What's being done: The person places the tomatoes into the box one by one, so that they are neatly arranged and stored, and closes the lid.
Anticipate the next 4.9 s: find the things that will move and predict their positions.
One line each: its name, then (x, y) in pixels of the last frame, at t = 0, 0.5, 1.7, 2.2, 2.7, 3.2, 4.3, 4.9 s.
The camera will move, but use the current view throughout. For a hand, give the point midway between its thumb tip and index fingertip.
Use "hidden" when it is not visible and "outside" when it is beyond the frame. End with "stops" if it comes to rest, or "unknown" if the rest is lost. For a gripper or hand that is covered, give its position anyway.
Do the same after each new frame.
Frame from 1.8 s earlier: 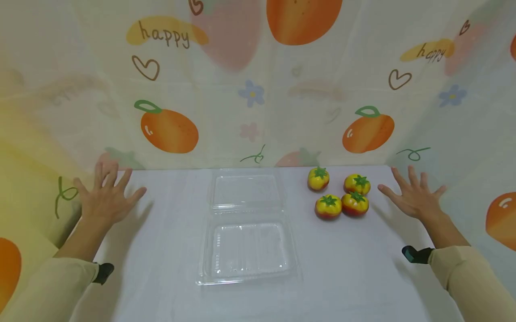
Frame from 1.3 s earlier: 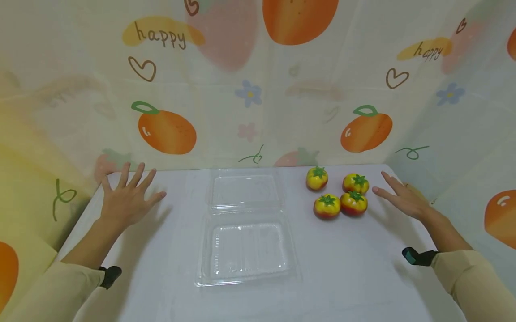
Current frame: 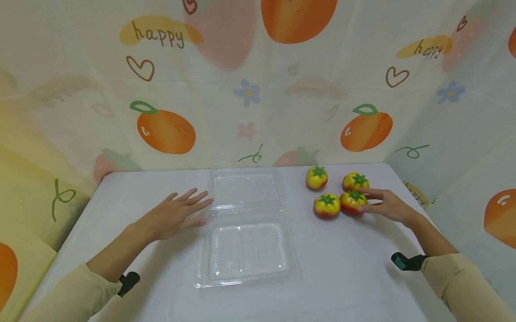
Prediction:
yellow-red tomato: (353, 202) (352, 202) (348, 190) (329, 184) (294, 193) (268, 213) (230, 231) (224, 233)
right hand: (351, 198) (348, 198) (344, 188) (326, 183) (291, 192) (264, 212) (225, 231) (219, 233)

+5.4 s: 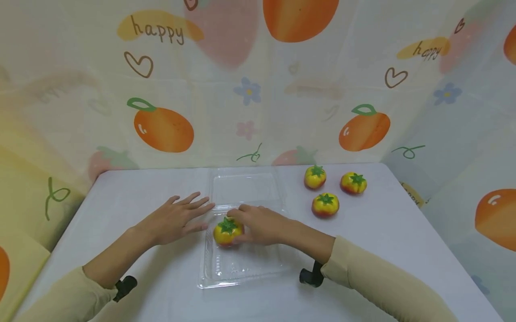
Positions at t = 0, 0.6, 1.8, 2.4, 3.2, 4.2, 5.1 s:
yellow-red tomato: (353, 183) (353, 183) (353, 183) (353, 183) (353, 183) (345, 172) (297, 189)
right hand: (226, 229) (277, 185) (356, 167) (352, 176) (351, 180) (341, 170) (293, 189)

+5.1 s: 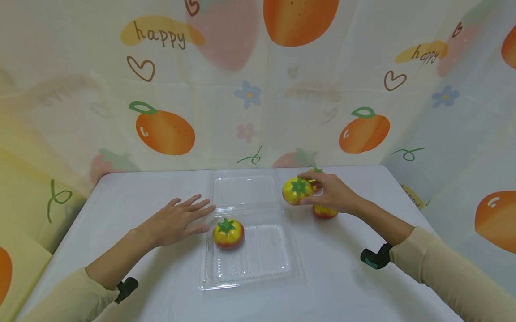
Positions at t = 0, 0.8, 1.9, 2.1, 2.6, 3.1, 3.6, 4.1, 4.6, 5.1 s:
yellow-red tomato: (298, 191) (254, 239) (233, 262) (231, 263) (237, 262) stops
right hand: (294, 191) (247, 238) (226, 261) (226, 261) (232, 254) (273, 204) (307, 179) (322, 192) (323, 201) (322, 202)

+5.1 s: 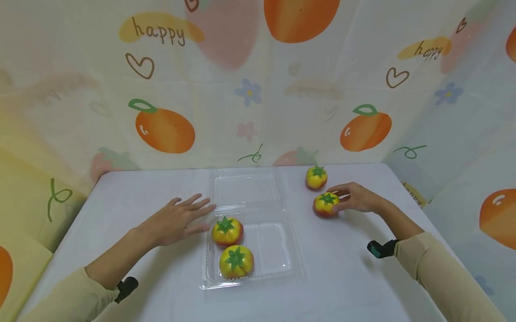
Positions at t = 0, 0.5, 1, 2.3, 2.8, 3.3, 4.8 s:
yellow-red tomato: (326, 205) (326, 206) (320, 198) (277, 214) (275, 221) (273, 226) (274, 229)
right hand: (323, 200) (321, 201) (315, 194) (274, 213) (270, 220) (267, 225) (302, 165)

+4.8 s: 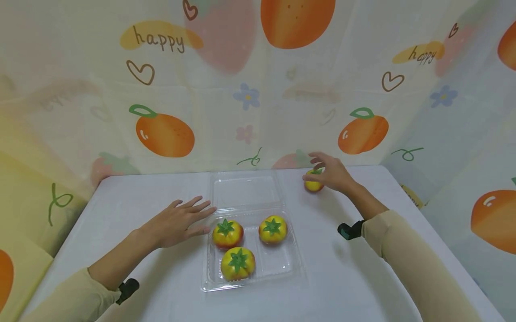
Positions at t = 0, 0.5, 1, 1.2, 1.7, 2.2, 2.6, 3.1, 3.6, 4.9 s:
yellow-red tomato: (314, 181) (314, 181) (314, 181) (315, 180) (316, 179) (317, 178) (307, 178) (287, 198) (277, 222) (275, 255)
right hand: (300, 167) (312, 168) (312, 174) (311, 176) (312, 177) (313, 177) (303, 178) (283, 198) (273, 222) (269, 252)

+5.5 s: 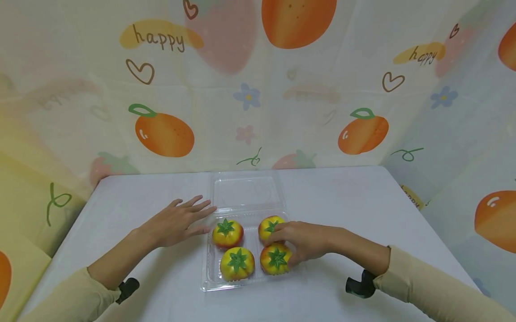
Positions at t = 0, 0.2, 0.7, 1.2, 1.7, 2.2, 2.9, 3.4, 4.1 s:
clear plastic clamshell box: (249, 232) (249, 232) (249, 232) (249, 232) (249, 232) (250, 230) (249, 223) (249, 217) (250, 223)
right hand: (270, 257) (270, 255) (273, 220) (279, 183) (279, 180) (279, 178) (281, 176) (283, 178) (286, 193)

